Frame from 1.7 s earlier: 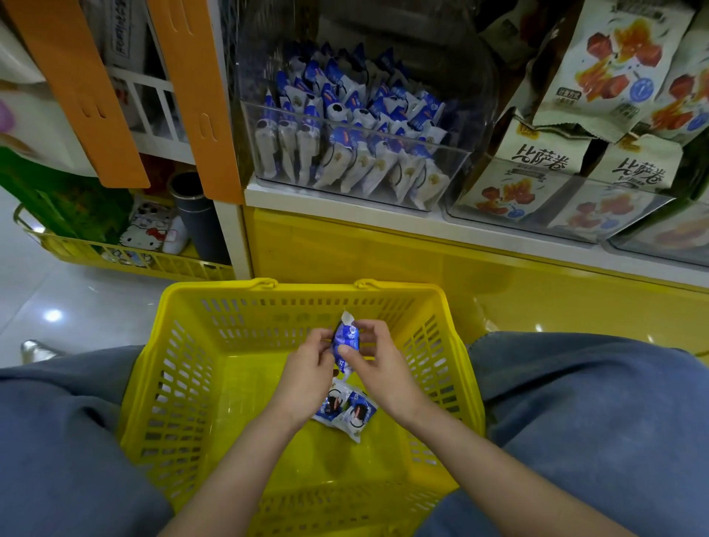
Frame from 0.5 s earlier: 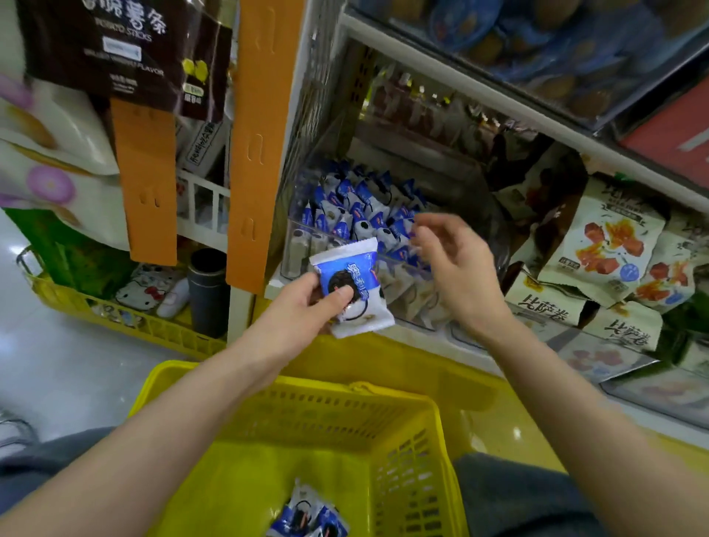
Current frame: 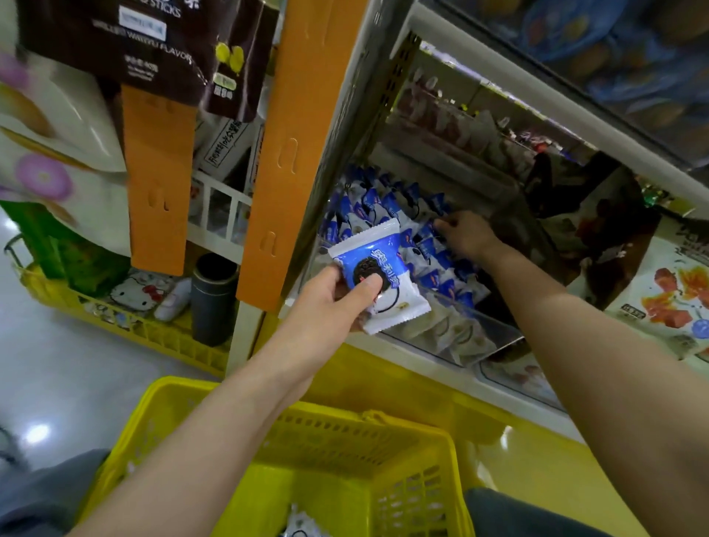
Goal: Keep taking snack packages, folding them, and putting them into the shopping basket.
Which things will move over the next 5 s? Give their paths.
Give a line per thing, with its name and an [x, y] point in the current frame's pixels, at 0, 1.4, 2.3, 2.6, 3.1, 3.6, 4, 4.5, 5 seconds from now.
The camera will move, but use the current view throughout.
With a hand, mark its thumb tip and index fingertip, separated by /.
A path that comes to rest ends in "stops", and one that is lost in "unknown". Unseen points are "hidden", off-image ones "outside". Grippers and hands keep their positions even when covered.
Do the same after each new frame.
blue and white cookie packet: [379, 277] [382, 318] [404, 301] [453, 205] [406, 205] hidden hidden hidden hidden
blue and white cookie packet: [439, 210] [432, 282] [350, 353] [344, 327] [351, 313] [360, 322] [371, 375] [367, 475] [351, 495]
left hand: [376, 273]/[382, 271] [373, 333]/[391, 305] [369, 320]/[362, 318] [339, 303]/[338, 300] [350, 288]/[349, 286] [359, 295]/[364, 299] [370, 337]/[376, 353] [378, 447]/[376, 439] [362, 438]/[353, 456]
right hand: [433, 220]/[438, 235] [424, 293]/[426, 272] [403, 323]/[409, 296] [461, 203]/[463, 202] [410, 200]/[414, 206] [414, 228]/[410, 216] [439, 282]/[421, 268] [381, 421]/[379, 455] [362, 454]/[362, 461]

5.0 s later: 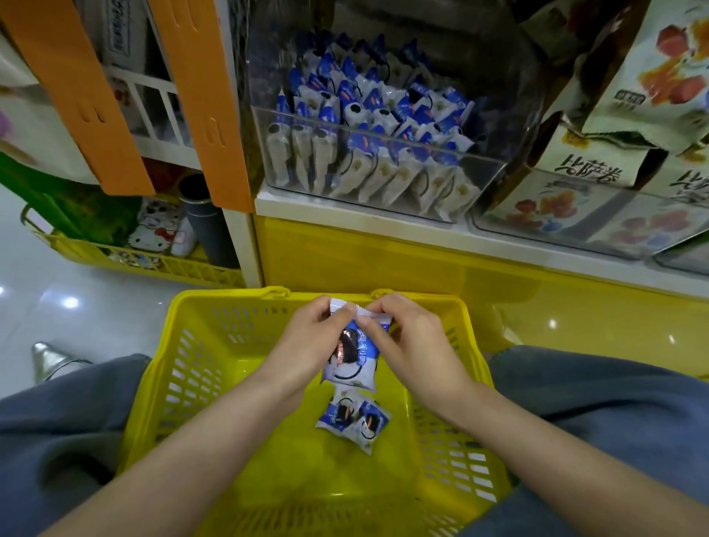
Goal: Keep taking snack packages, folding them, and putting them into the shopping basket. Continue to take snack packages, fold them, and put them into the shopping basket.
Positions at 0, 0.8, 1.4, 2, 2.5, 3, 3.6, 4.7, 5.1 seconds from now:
blue and white cookie packet: [353, 347] [361, 320] [361, 343] [375, 287] [358, 299] [374, 302] [363, 312] [338, 288] [337, 250]
left hand: [356, 301]/[353, 320] [355, 292]/[360, 286] [368, 306]/[362, 319] [338, 274]/[357, 297] [349, 289]/[368, 280] [369, 309]/[364, 289] [348, 295]/[351, 275] [362, 281]/[361, 268] [337, 239]/[347, 230]
right hand: [355, 312]/[358, 319] [351, 335]/[350, 307] [368, 297]/[371, 312] [392, 276]/[394, 280] [378, 290]/[378, 277] [372, 296]/[379, 297] [351, 323]/[371, 293] [353, 302]/[345, 282] [352, 281]/[353, 257]

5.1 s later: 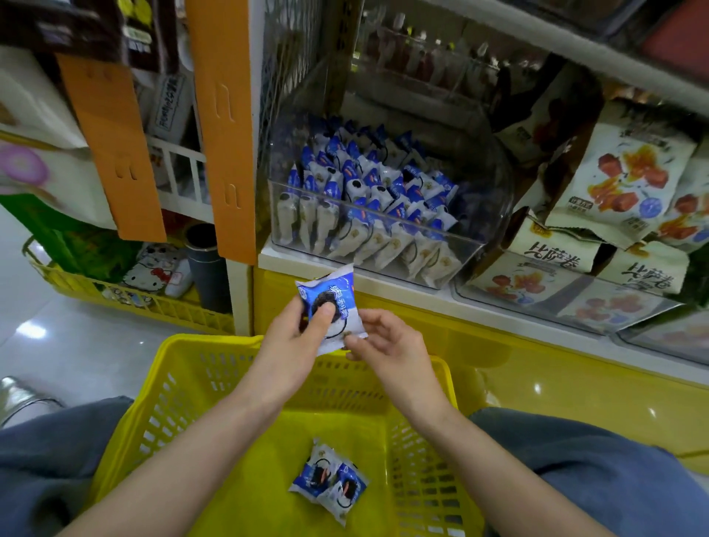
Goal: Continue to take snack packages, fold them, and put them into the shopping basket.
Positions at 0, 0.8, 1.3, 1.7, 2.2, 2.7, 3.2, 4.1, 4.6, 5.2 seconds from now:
blue and white cookie packet: [331, 309] [295, 211] [307, 214] [318, 241] [315, 234] [313, 234] [320, 227] [326, 220] [416, 144] [402, 149]
blue and white cookie packet: hidden hidden hidden hidden hidden [403, 165] [381, 119] [295, 213] [303, 220] [312, 218]
left hand: [332, 299]/[342, 291] [285, 197]/[298, 189] [299, 203]/[307, 194] [311, 222]/[315, 221] [303, 215]/[312, 217] [305, 216]/[313, 219] [311, 210]/[315, 206] [319, 220]/[319, 214] [298, 207]/[295, 197] [309, 204]/[308, 193]
right hand: [342, 338]/[345, 316] [416, 154]/[409, 149] [408, 172]/[418, 177] [420, 162]/[418, 169] [395, 171]/[407, 183] [381, 165]/[404, 163] [377, 93]/[382, 96] [329, 224]/[329, 190] [415, 141]/[420, 150] [396, 148]/[397, 162]

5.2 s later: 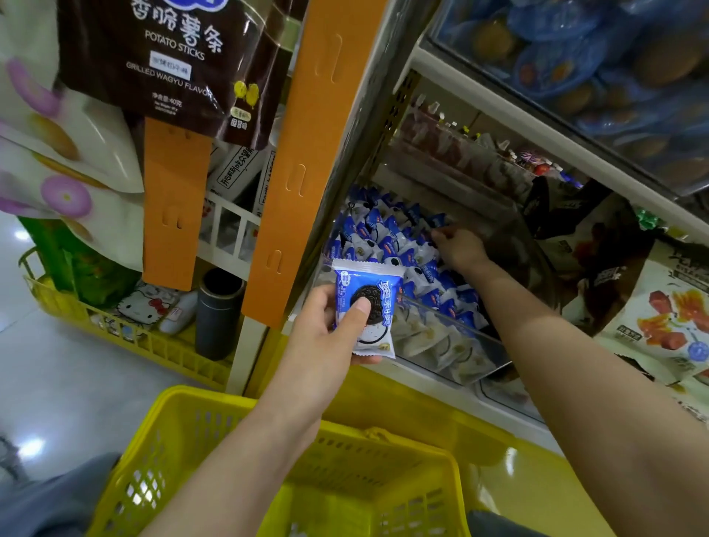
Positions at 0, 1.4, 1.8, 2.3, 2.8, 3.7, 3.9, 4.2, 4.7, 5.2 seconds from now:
blue and white cookie packet: [367, 308] [357, 491] [382, 417] [377, 468] [383, 435] [360, 438] [364, 440] [376, 416] [385, 396] [372, 430]
left hand: [364, 292]/[368, 283] [364, 425]/[362, 451] [367, 415]/[366, 403] [376, 416]/[378, 438] [372, 422]/[370, 418] [362, 411]/[368, 414] [371, 417]/[369, 418] [375, 427]/[371, 410] [367, 422]/[385, 373] [365, 376]/[375, 383]
right hand: [431, 229]/[429, 240] [358, 455]/[365, 451] [406, 413]/[413, 415] [378, 427]/[380, 427] [403, 400]/[404, 410] [375, 423]/[366, 413] [383, 420]/[370, 417] [407, 391]/[371, 403] [398, 403]/[407, 364] [374, 432]/[377, 402]

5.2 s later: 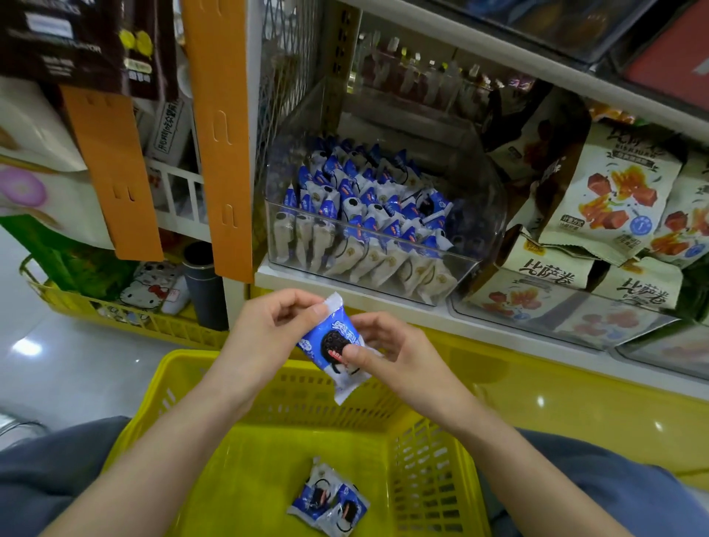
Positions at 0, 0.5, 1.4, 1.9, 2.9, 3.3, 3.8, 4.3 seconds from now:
blue and white cookie packet: [336, 348] [357, 318] [323, 224] [326, 219] [352, 291] [364, 307] [423, 273] [420, 160]
blue and white cookie packet: hidden hidden hidden [419, 192] [375, 324] [336, 303] [341, 289] [317, 263]
left hand: [324, 304]/[332, 307] [339, 310]/[348, 300] [310, 214]/[313, 205] [314, 210]/[315, 200] [339, 282]/[360, 286] [358, 296]/[341, 273] [340, 276]/[352, 273] [310, 244]/[310, 230]
right hand: [338, 350]/[339, 325] [368, 307]/[372, 320] [417, 182]/[422, 186] [415, 191]/[424, 198] [389, 292]/[390, 302] [403, 287]/[368, 299] [418, 278]/[425, 259] [414, 151]/[427, 142]

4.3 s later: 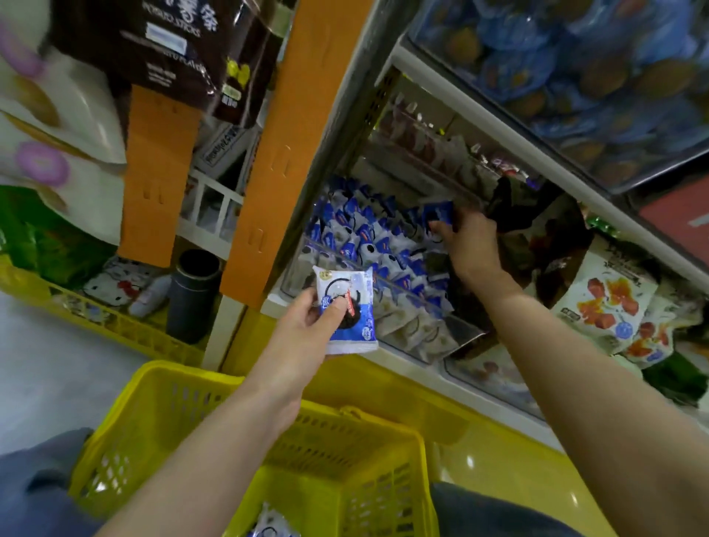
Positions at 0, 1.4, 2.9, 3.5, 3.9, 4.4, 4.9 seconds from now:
blue and white cookie packet: [346, 310] [371, 377] [378, 353] [357, 416] [386, 366] [356, 368] [378, 383]
left hand: [343, 290]/[344, 276] [375, 374]/[378, 345] [349, 344]/[355, 343] [369, 369]/[368, 383] [353, 359]/[359, 380] [362, 361]/[370, 351] [369, 371]/[388, 335]
right hand: [436, 217]/[448, 211] [377, 356]/[376, 335] [397, 365]/[396, 372] [367, 386]/[368, 385] [407, 360]/[406, 360] [382, 377]/[382, 364] [391, 367]/[371, 368]

